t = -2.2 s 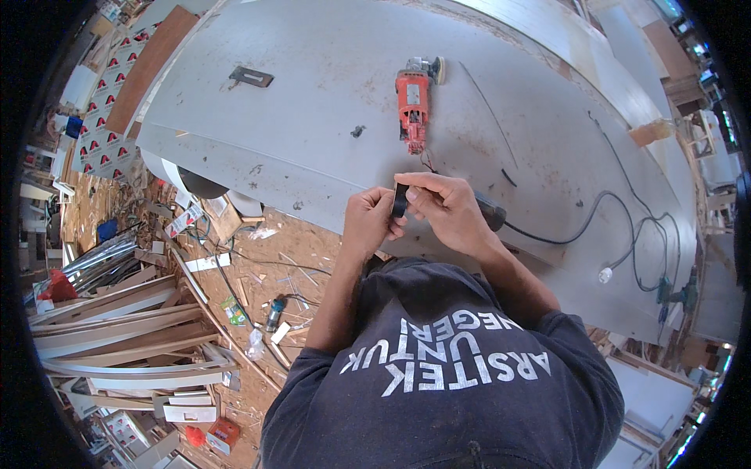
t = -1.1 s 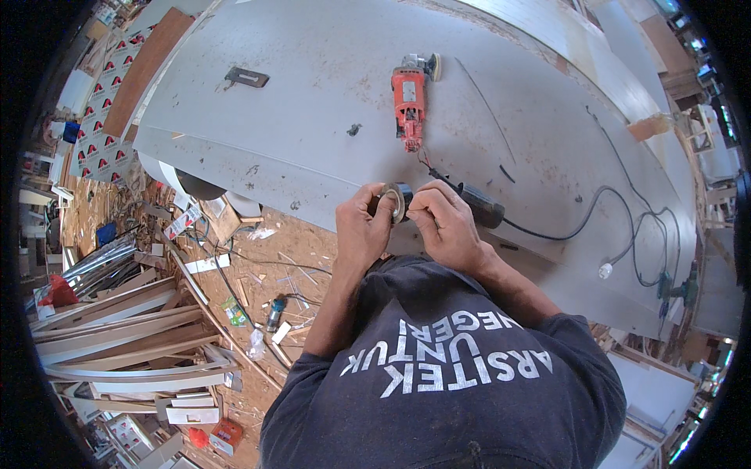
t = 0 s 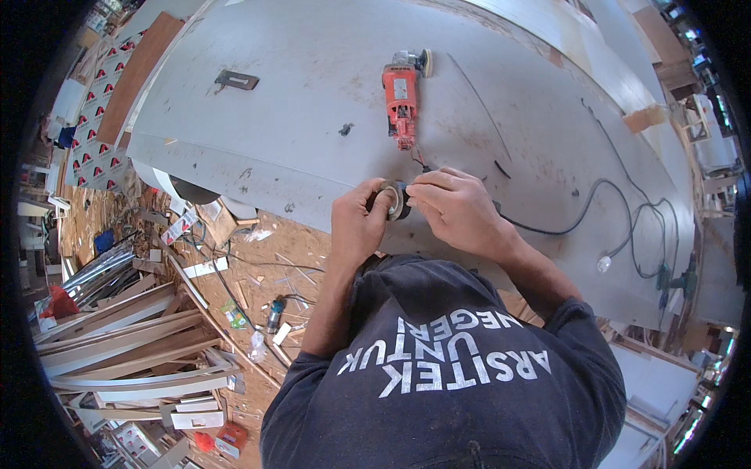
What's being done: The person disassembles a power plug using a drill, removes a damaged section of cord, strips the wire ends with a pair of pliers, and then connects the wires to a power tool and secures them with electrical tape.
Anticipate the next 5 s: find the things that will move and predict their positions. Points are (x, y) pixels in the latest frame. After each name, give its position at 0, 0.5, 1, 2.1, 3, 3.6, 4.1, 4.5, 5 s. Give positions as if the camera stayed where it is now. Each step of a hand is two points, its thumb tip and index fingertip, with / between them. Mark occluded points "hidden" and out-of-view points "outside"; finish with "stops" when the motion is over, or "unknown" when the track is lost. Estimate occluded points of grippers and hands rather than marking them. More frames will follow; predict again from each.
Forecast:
roll of black electrical tape: (395, 200) (394, 203) (390, 197) (389, 195) (390, 191) (401, 193) (427, 232) (436, 221) (444, 207)
left hand: (386, 191)/(387, 187) (386, 192)/(394, 194) (382, 187)/(384, 183) (381, 188)/(380, 181) (383, 184)/(380, 184) (396, 186)/(395, 196) (417, 226)/(426, 208) (434, 224)/(436, 206) (433, 194)/(432, 184)
right hand: (422, 204)/(417, 192) (418, 201)/(413, 192) (411, 209)/(413, 202) (412, 211)/(413, 202) (416, 203)/(416, 187) (420, 201)/(423, 197) (440, 224)/(445, 216) (445, 219)/(445, 212) (443, 223)/(455, 187)

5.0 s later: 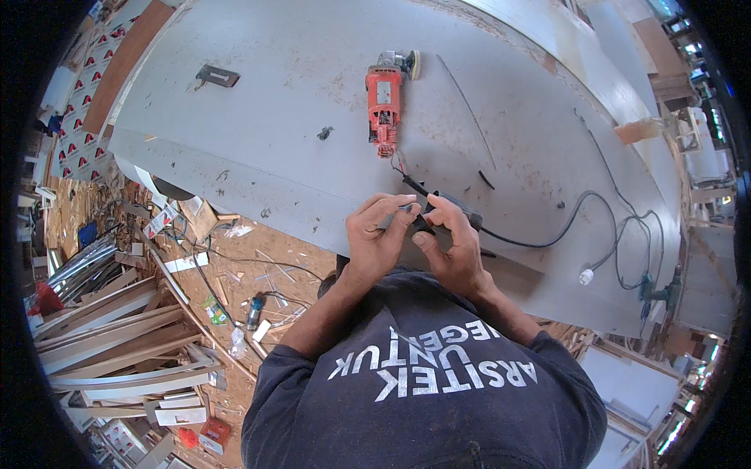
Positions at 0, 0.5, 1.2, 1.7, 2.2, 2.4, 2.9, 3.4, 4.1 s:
roll of black electrical tape: (422, 222) (454, 173) (444, 150) (428, 154) (422, 159) (419, 157) (422, 158) (425, 158) (429, 155)
black plastic grinder housing cover: (468, 216) (468, 216) (461, 206) (457, 199) stops
left hand: (411, 208)/(411, 198) (409, 176)/(388, 172) (399, 170)/(396, 168) (406, 172)/(401, 174) (404, 172)/(398, 174) (403, 171)/(397, 172) (389, 167)/(398, 169) stops
right hand: (421, 237)/(435, 201) (456, 185)/(471, 161) (451, 151)/(455, 133) (435, 150)/(434, 139) (427, 155)/(426, 147) (426, 154)/(424, 145) (431, 158)/(422, 145) (431, 156)/(424, 147) (434, 155)/(429, 147)

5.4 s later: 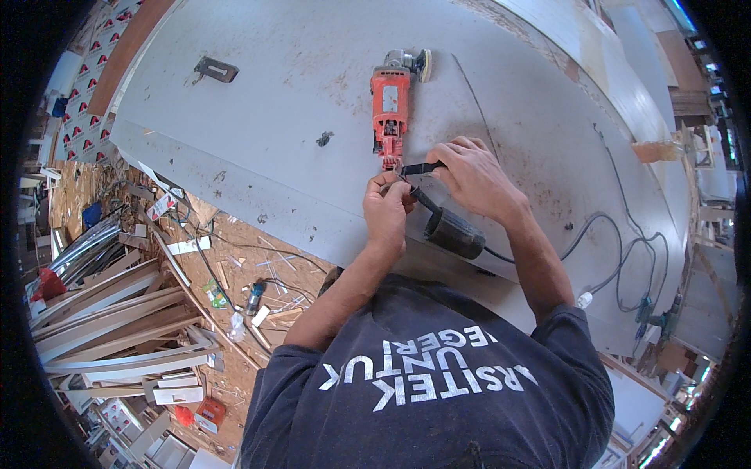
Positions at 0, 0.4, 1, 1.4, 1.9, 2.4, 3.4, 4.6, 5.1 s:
roll of black electrical tape: (437, 169) (437, 169) (445, 172) (444, 172) (444, 174) (449, 172) (469, 174) hidden hidden
left hand: (405, 183)/(396, 176) (412, 180)/(407, 176) (410, 171)/(411, 171) (412, 165)/(410, 168) (412, 164)/(415, 175) (407, 162)/(409, 170) (424, 158)/(424, 167) (447, 166)/(449, 157) (444, 168)/(448, 166)
right hand: (441, 173)/(438, 161) (441, 175)/(437, 164) (447, 176)/(443, 165) (445, 179)/(442, 165) (442, 179)/(443, 163) (449, 177)/(449, 167) (464, 182)/(468, 164) (463, 167)/(463, 167) (461, 165)/(464, 163)

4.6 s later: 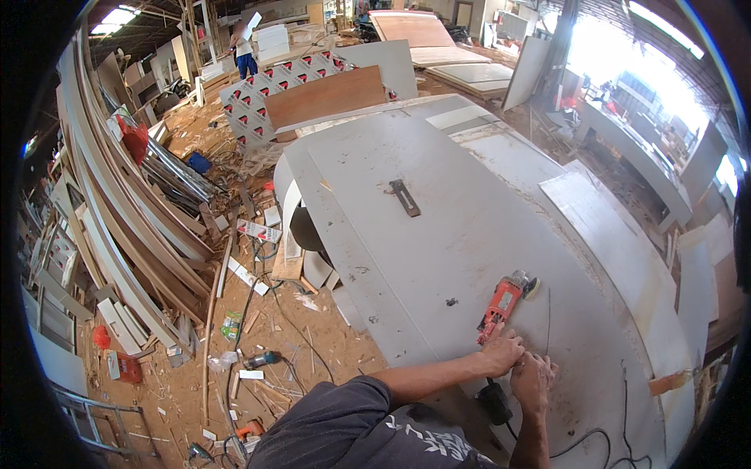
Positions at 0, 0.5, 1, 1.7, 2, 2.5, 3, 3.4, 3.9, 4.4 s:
roll of black electrical tape: hidden hidden (537, 382) (554, 366) stops
left hand: (510, 360)/(514, 355) (507, 362)/(510, 361) (504, 364)/(506, 363) (503, 364)/(507, 357) (500, 364)/(505, 358) (500, 365)/(505, 357) (493, 355)/(476, 335) (489, 352)/(476, 344) (488, 348)/(488, 353) (494, 348)/(490, 356)
right hand: (523, 362)/(522, 364) (522, 362)/(523, 362) (543, 372)/(550, 364) (512, 363)/(516, 362) (511, 364)/(516, 367) (511, 366)/(515, 371) (515, 364)/(517, 367) stops

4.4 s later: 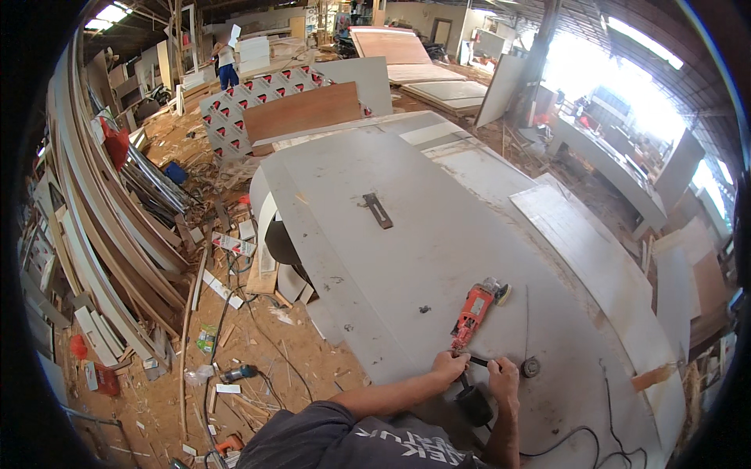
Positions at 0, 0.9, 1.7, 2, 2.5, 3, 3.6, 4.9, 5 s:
right hand: (493, 363)/(495, 367) (492, 367)/(493, 371) (492, 366)/(492, 370) (491, 366)/(492, 370) (491, 366)/(493, 371) (494, 368)/(495, 372) (477, 356)/(478, 347) (493, 354)/(493, 351) (489, 354)/(488, 351)

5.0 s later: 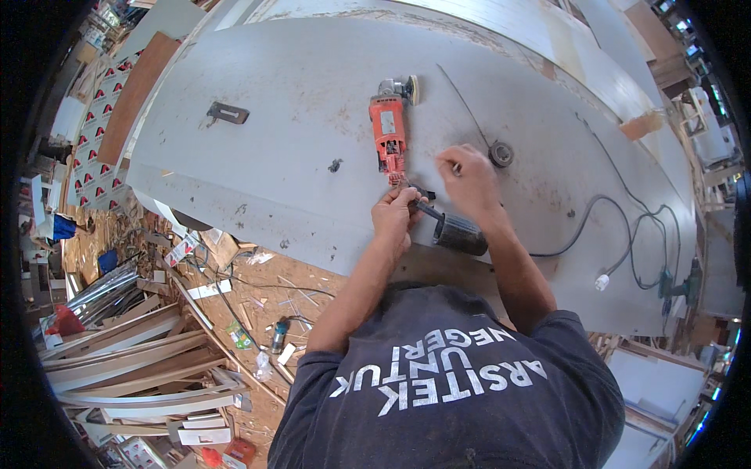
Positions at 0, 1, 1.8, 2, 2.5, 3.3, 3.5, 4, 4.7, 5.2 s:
black plastic grinder housing cover: (460, 234) (455, 229) (457, 231) (459, 232) (468, 224) stops
black power cord with white plug: (578, 232) (579, 228) (581, 227) (584, 214) (584, 223) stops
left hand: (412, 188)/(413, 189) (404, 186)/(406, 188) (406, 185)/(406, 186) (401, 187)/(406, 193) (415, 179)/(416, 180) (421, 181)/(421, 181) (423, 181)/(423, 182) (423, 181)/(423, 181) (424, 181)/(423, 179) (422, 171)/(428, 183)
right hand: (440, 166)/(439, 162) (410, 174)/(414, 184) (413, 169)/(415, 174) (401, 183)/(406, 181) (416, 175)/(417, 176) (414, 165)/(431, 173) (420, 166)/(429, 168) (432, 170)/(431, 169) (438, 182)/(436, 178) (436, 179)/(436, 181)

